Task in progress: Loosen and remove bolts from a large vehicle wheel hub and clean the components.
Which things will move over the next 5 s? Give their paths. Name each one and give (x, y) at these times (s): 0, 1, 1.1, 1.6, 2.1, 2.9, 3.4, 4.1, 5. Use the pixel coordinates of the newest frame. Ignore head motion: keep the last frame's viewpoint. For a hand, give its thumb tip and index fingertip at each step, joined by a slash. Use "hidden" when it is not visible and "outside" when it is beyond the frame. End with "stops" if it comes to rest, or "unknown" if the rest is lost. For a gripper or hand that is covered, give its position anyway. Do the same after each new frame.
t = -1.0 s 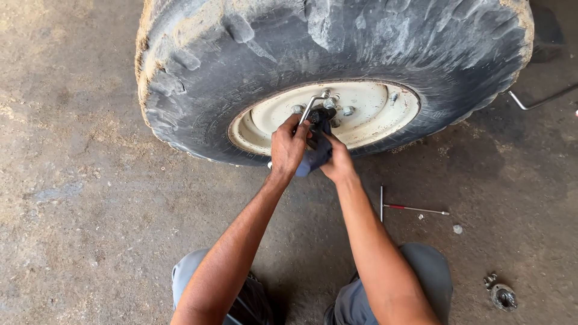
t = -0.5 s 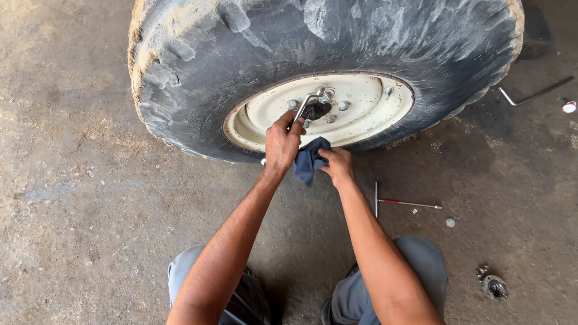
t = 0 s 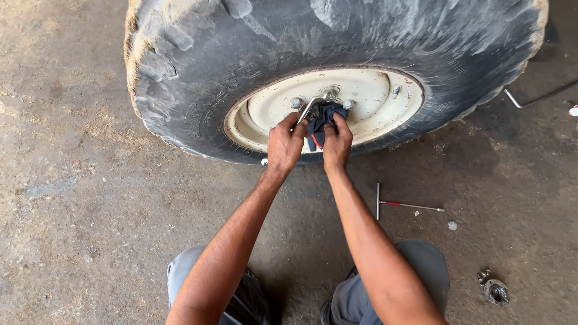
dark blue rag with red stripe: (323, 123) (305, 147) (305, 154) (326, 160) (319, 144) (309, 152) (324, 141) (327, 145) (318, 148)
right hand: (326, 124)/(329, 112) (314, 137)/(305, 132) (313, 150)/(309, 148) (308, 128)/(312, 116) (303, 131)/(300, 125) (319, 129)/(319, 121) (335, 120)/(330, 114) (346, 135)/(346, 127) (330, 130)/(328, 129)

